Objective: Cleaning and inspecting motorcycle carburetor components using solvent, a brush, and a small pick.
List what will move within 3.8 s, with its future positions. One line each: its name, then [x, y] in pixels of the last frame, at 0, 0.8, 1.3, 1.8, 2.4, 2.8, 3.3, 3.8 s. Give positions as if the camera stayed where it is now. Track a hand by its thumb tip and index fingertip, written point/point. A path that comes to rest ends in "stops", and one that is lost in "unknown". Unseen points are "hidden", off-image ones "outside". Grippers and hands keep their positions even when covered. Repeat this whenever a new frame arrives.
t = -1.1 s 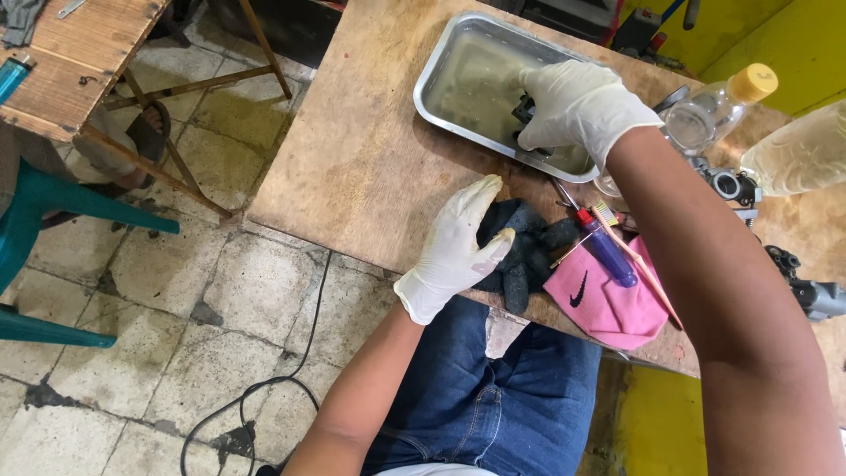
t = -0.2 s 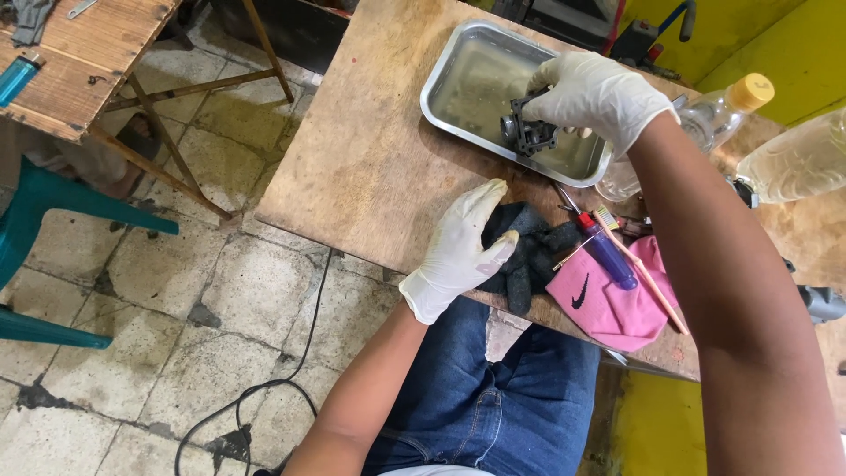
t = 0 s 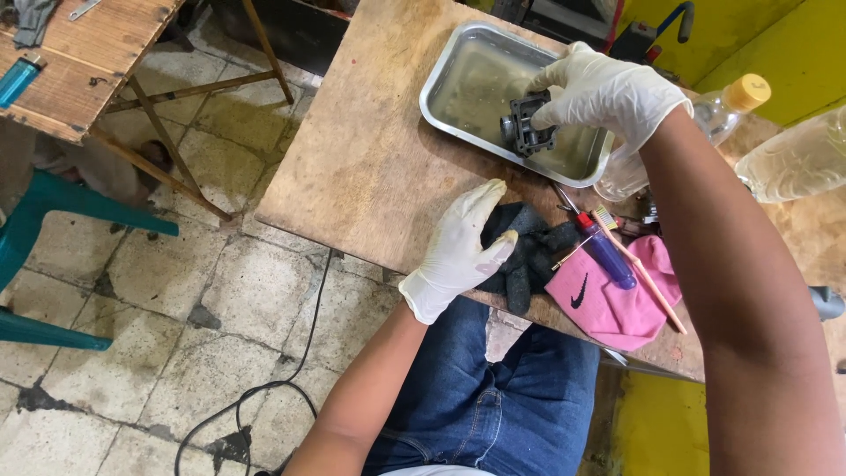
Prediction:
small dark metal carburetor body: [530, 126] [545, 127] [546, 124] [553, 110] [542, 119] [569, 107] [575, 129] [525, 220]
left hand: [510, 232]/[502, 187] [510, 231]/[503, 187] [514, 235]/[503, 188] [513, 236]/[504, 188] [514, 235]/[504, 188] [512, 235]/[504, 186] [469, 203]/[458, 169] [472, 205]/[461, 167]
right hand: [535, 123]/[530, 90] [540, 145]/[571, 127] [525, 154]/[569, 134] [525, 135]/[564, 129] [532, 151]/[569, 134] [580, 127]/[592, 126] [572, 177]/[605, 157] [526, 248]/[541, 229]

